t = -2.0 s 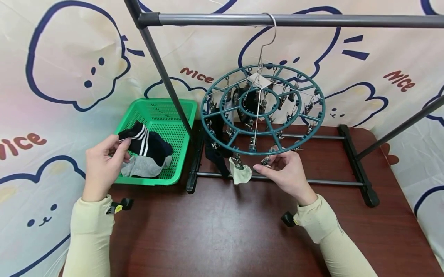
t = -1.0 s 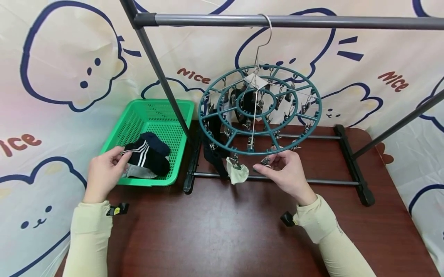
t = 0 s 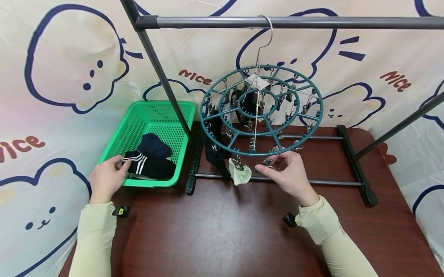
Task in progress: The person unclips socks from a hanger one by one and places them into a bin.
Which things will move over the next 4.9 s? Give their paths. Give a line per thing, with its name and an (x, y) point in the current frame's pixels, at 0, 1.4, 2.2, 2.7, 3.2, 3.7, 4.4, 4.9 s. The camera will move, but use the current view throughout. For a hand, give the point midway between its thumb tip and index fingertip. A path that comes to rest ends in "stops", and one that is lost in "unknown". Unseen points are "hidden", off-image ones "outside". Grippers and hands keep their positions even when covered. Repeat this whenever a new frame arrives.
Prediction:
pale green sock: (240, 173) (240, 173) (240, 173) (240, 173) (240, 173) (240, 173) (257, 187) (256, 185)
left hand: (124, 161) (125, 160) (126, 159) (176, 158) (234, 168) (246, 175) (243, 185) (241, 185)
right hand: (260, 167) (259, 168) (260, 167) (268, 158) (270, 159) (261, 166) (248, 168) (245, 168)

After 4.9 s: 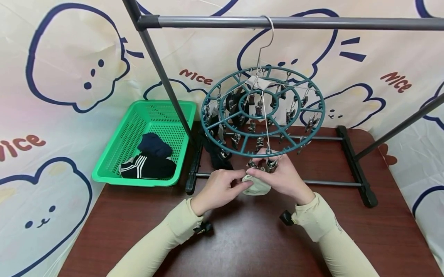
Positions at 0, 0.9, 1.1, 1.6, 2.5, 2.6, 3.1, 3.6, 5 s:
pale green sock: (256, 185) (259, 186) (258, 188) (251, 192) (192, 156) (184, 152) (161, 143) (154, 147) (158, 163)
left hand: (241, 185) (242, 186) (241, 188) (233, 195) (176, 169) (169, 165) (147, 154) (139, 156) (145, 167)
right hand: (245, 168) (250, 166) (251, 164) (253, 161) (258, 160) stops

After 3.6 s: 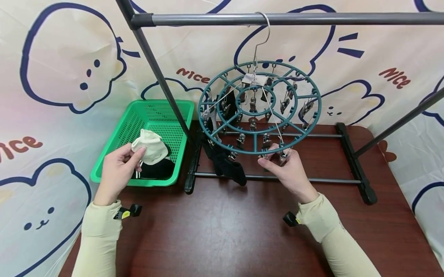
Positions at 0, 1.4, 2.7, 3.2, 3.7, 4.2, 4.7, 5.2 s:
pale green sock: (151, 147) (155, 163) stops
left hand: (137, 157) (144, 167) (143, 164) (143, 162) (148, 162) (148, 156) (209, 167) (232, 170)
right hand: (257, 160) (258, 159) (258, 160) (258, 160) (258, 159) (260, 158) (267, 152) (269, 150)

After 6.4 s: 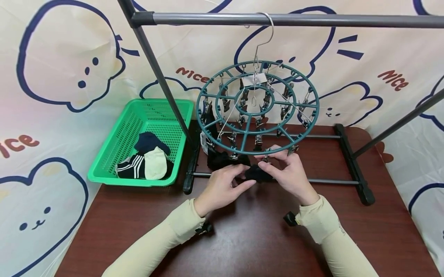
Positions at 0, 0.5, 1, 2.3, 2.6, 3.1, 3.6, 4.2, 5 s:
plain black sock: (259, 174) (260, 174) (259, 176) (252, 186) (244, 188) (206, 167) (152, 131) (138, 117) (152, 130)
left hand: (249, 177) (248, 176) (246, 177) (239, 184) (230, 186) (190, 166) (134, 132) (123, 114) (143, 126)

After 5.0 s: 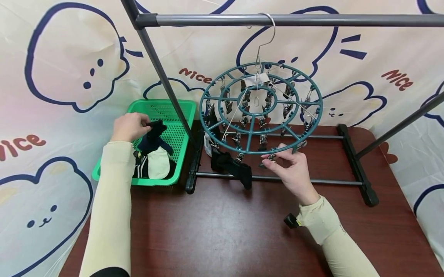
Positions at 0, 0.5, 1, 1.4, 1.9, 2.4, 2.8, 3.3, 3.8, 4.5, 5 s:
plain black sock: (155, 130) (164, 144) (168, 150) stops
plain black sock: (237, 170) (237, 170) (237, 170) (237, 170) (237, 170) (237, 170) (237, 170) (237, 170) (237, 170) (265, 178) (263, 179)
left hand: (146, 126) (156, 142) (160, 149) (162, 148) (162, 145) (175, 137) (211, 162) (233, 168) (245, 173) (247, 175) (249, 174)
right hand: (260, 158) (260, 158) (260, 157) (260, 157) (260, 157) (262, 156) (267, 155) (276, 145) (271, 155) (256, 161) (254, 161)

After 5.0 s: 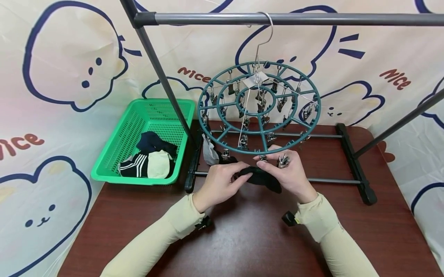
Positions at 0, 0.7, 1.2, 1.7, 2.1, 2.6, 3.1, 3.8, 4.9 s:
plain black sock: (262, 178) (260, 182) (251, 187) (219, 166) (186, 144) (157, 124) (144, 121) (145, 121) (155, 133)
left hand: (248, 173) (247, 176) (239, 179) (201, 159) (166, 141) (135, 123) (123, 117) (127, 112) (148, 128)
right hand: (252, 160) (257, 156) (258, 153) (259, 153) (260, 153) stops

